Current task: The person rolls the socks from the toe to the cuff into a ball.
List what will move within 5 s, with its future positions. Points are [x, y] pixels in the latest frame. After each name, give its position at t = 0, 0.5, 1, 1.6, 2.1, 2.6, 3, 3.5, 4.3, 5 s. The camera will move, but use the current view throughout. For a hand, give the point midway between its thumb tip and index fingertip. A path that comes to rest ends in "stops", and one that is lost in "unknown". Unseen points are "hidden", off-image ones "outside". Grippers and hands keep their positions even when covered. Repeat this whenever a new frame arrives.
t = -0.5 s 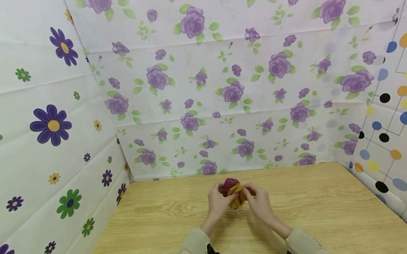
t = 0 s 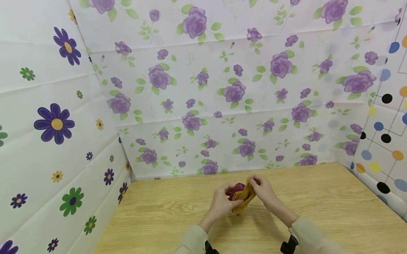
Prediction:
mustard and purple sock bundle: [242, 195] [245, 209] [249, 208] [251, 207] [243, 194] [241, 193] [236, 188] [229, 184] [234, 185] [235, 185]
left hand: [239, 193] [244, 205] [244, 205] [248, 198] [238, 187] [237, 185] [231, 181] [223, 176] [227, 179] [230, 180]
right hand: [245, 179] [239, 186] [240, 192] [240, 192] [244, 177] [245, 180] [245, 178] [237, 183] [238, 185] [241, 176]

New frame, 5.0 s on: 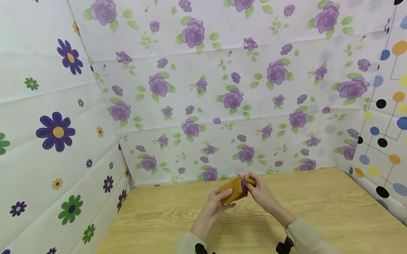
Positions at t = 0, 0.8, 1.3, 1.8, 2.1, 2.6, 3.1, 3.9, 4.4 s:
mustard and purple sock bundle: [235, 190] [235, 198] [234, 191] [237, 192] [233, 192] [230, 194] [230, 192] [232, 193] [238, 200]
left hand: [229, 186] [234, 195] [231, 189] [235, 183] [231, 185] [227, 181] [227, 182] [231, 189] [234, 187]
right hand: [240, 181] [235, 187] [235, 185] [235, 184] [236, 186] [235, 192] [231, 193] [236, 190] [238, 190]

